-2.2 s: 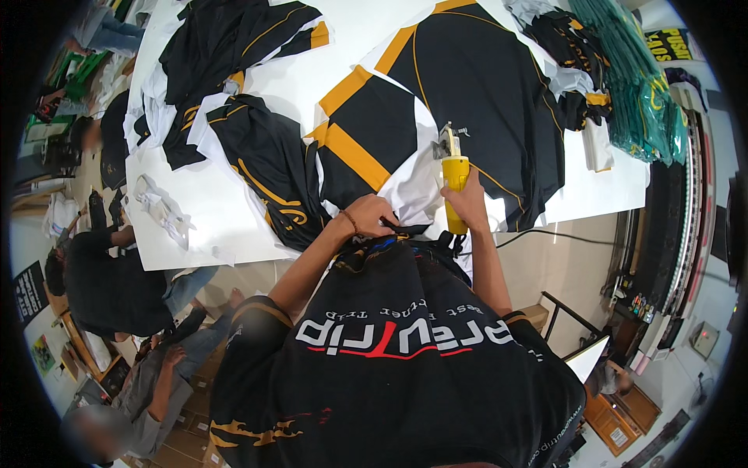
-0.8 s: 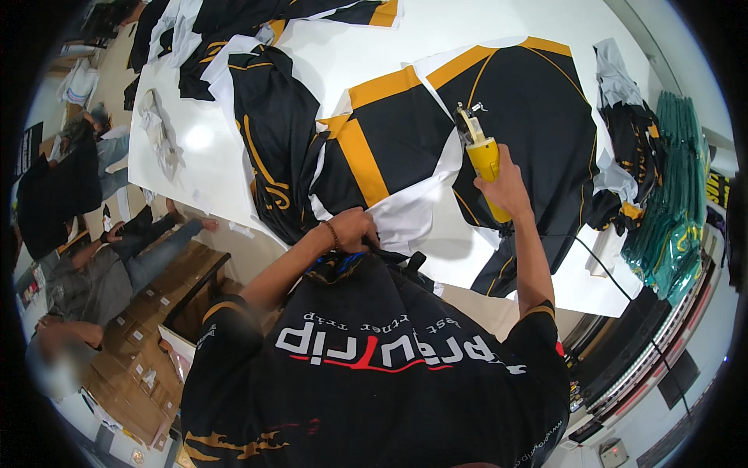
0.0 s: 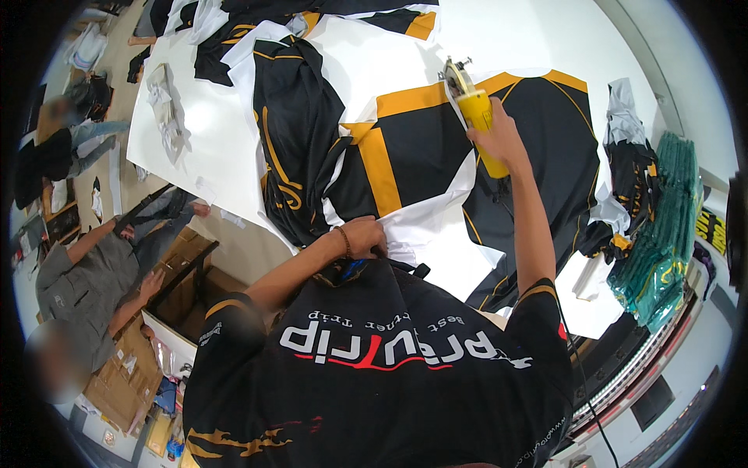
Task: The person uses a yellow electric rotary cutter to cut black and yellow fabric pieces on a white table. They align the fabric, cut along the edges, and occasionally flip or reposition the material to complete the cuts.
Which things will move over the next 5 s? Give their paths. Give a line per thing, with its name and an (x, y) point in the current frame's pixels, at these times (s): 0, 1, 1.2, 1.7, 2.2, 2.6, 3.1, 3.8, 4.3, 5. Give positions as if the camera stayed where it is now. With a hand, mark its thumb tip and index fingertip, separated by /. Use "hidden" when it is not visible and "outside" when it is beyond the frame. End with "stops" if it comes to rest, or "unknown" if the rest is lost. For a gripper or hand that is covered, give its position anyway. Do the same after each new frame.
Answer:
yellow electric rotary cutter: (476, 115) (536, 273) (534, 295) (527, 300) (516, 278) (495, 280) (473, 280) (464, 279) (463, 275) (463, 272)
black shirt panel with yellow shoulder trim: (538, 158) (538, 158) (535, 171) (466, 123) (424, 111) (404, 154) (395, 150) stops
black, yellow and white fabric sheet printed Padel with Bestie: (339, 152) (293, 30) (283, 54) stops
left hand: (373, 260)/(382, 256) (414, 41)/(407, 18) (479, 243)/(493, 232) (367, 48)/(366, 47) (433, 208)/(450, 171) (372, 241)/(372, 225) (411, 214)/(420, 162) (410, 232)/(423, 185) unknown
right hand: (470, 131)/(487, 105) (529, 274)/(539, 265) (526, 295)/(537, 287) (519, 302)/(531, 292) (505, 286)/(518, 272) (482, 293)/(496, 278) (461, 294)/(482, 276) (452, 294)/(475, 275) (451, 289)/(475, 270) (452, 287)/(474, 268)

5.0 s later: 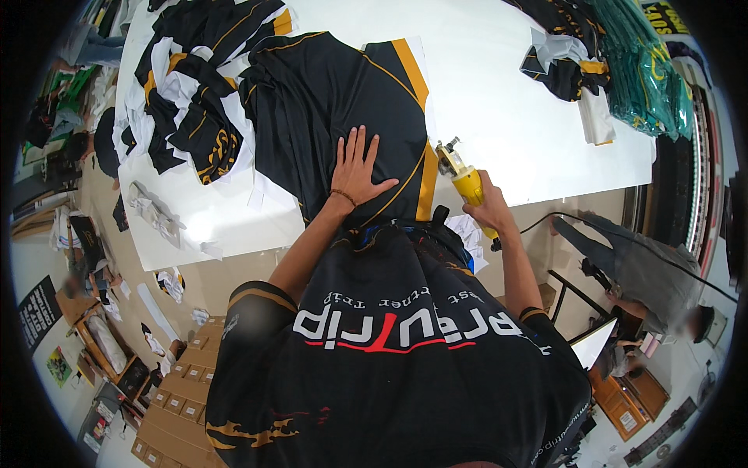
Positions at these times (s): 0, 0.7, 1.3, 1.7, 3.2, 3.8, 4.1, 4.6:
yellow electric rotary cutter: (466, 185) (450, 159) (461, 114) (467, 136) (491, 85) (520, 144) stops
black shirt panel with yellow shoulder trim: (335, 125) (335, 125) (335, 125) (335, 125) (331, 129) (298, 80) outside (559, 12)
right hand: (467, 205)/(475, 175) (445, 175)/(460, 154) (451, 128)/(468, 117) (464, 153)/(476, 131) (488, 89)/(485, 83) (521, 150)/(510, 141) stops

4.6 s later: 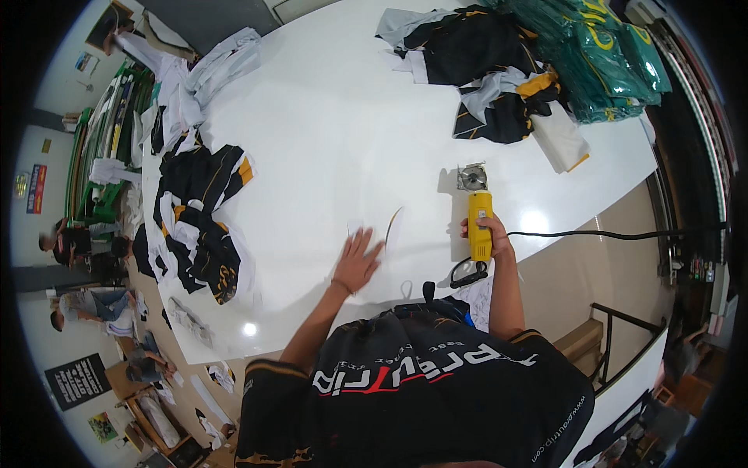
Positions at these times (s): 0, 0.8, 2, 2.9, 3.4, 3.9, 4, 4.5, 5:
yellow electric rotary cutter: (478, 211) (476, 215) (515, 186) (525, 183) (520, 180) (520, 185) (523, 185) (498, 243) (481, 250)
black shirt panel with yellow shoulder trim: (467, 47) (467, 47) (397, 189) (291, 244) (286, 202) (307, 174) (313, 186) (313, 218) (316, 217)
left hand: (379, 263)/(382, 242) (338, 314)/(337, 306) (389, 230)/(384, 222) (275, 311)/(276, 302) (277, 143)/(254, 135) (364, 227)/(341, 196) (368, 252)/(342, 215) (398, 263)/(380, 229) (375, 272)/(358, 244)
right hand: (478, 220)/(471, 211) (474, 225)/(468, 213) (512, 188)/(525, 190) (519, 180)/(524, 189) (521, 181)/(524, 191) (514, 183)/(522, 192) (515, 186)/(526, 192) (496, 260)/(503, 241) (484, 271)/(490, 243)

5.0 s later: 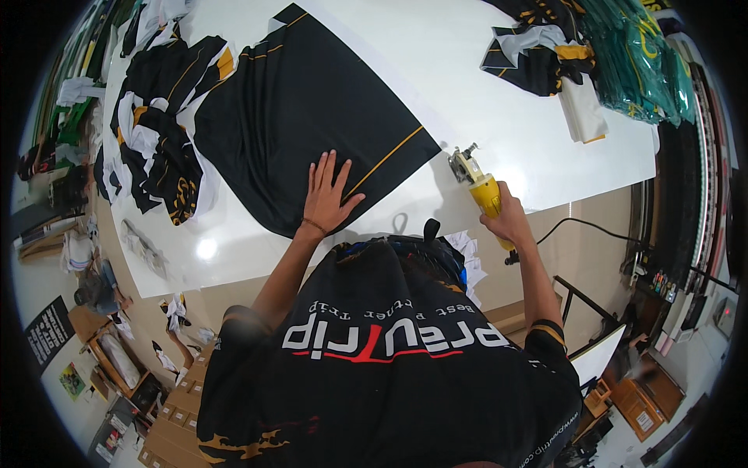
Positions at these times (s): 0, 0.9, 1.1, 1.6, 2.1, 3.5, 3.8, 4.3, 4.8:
yellow electric rotary cutter: (485, 194) (466, 166) (454, 150) (401, 89) (345, 31) (551, 142) (546, 142) (510, 109) (503, 96)
black shirt panel with yellow shoulder trim: (304, 123) (305, 127) (305, 127) (305, 127) (305, 127) outside outside stops
black, yellow and white fabric sheet printed Padel with Bestie: (161, 140) (161, 140) (161, 140) (161, 140) (161, 140) (161, 140) (161, 140) (161, 140) (154, 157)
long white fabric strip: hidden hidden hidden hidden hidden (436, 91) (429, 96) (288, 355) hidden
left hand: (363, 196)/(348, 161) (361, 195)/(345, 162) (362, 196)/(346, 162) (364, 197)/(348, 163) (368, 200)/(352, 165) (479, 20)/outside (439, 161)/(448, 133) (284, 339)/(286, 333) (225, 180)/(212, 180)
right hand: (484, 217)/(495, 189) (473, 189)/(481, 161) (462, 172)/(471, 147) (418, 113)/(430, 90) (365, 52)/(378, 32) (542, 149)/(533, 139) (538, 151)/(530, 143) (510, 115)/(507, 111) (509, 98)/(511, 95)

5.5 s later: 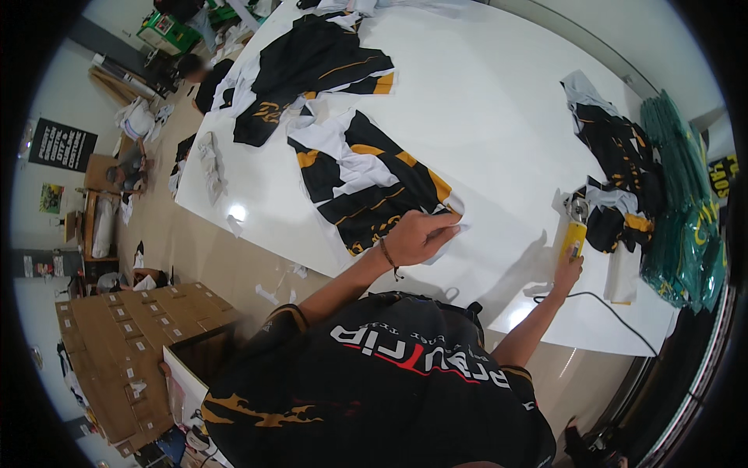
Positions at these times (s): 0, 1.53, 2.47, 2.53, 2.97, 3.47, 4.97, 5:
black, yellow and white fabric sheet printed Padel with Bestie: (368, 187) (463, 40) (388, 132) (383, 131) (409, 169) (396, 158) (416, 129) (417, 129)

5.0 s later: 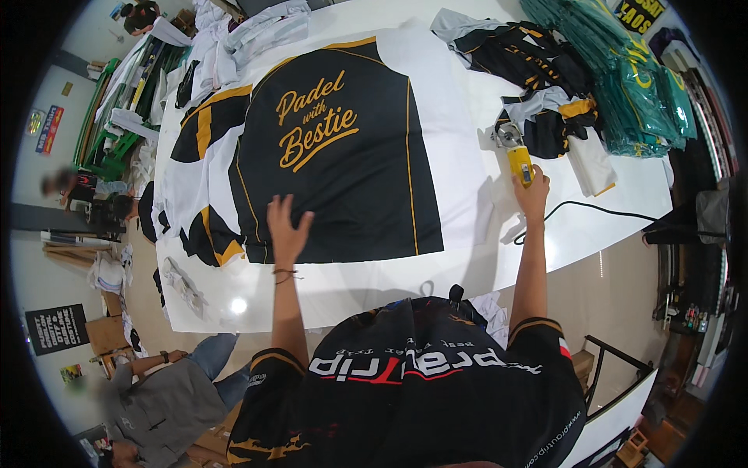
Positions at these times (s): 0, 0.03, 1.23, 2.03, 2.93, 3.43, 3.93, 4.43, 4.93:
yellow electric rotary cutter: (519, 158) (518, 157) (500, 228) (519, 265) (491, 308) (493, 301) (486, 271) (476, 215) (464, 154)
black, yellow and white fabric sheet printed Padel with Bestie: (321, 158) (322, 158) (333, 170) (334, 176) (335, 190) stops
left hand: (307, 215)/(287, 198) (319, 218)/(297, 197) (337, 276)/(313, 245) (342, 292)/(319, 265) (336, 289)/(325, 268) stops
right hand: (515, 177)/(533, 167) (514, 175)/(531, 166) (494, 238)/(497, 222) (508, 278)/(517, 260) (484, 327)/(501, 297) (483, 318)/(499, 289) (476, 287)/(492, 262) (467, 231)/(483, 213) (456, 171)/(467, 156)

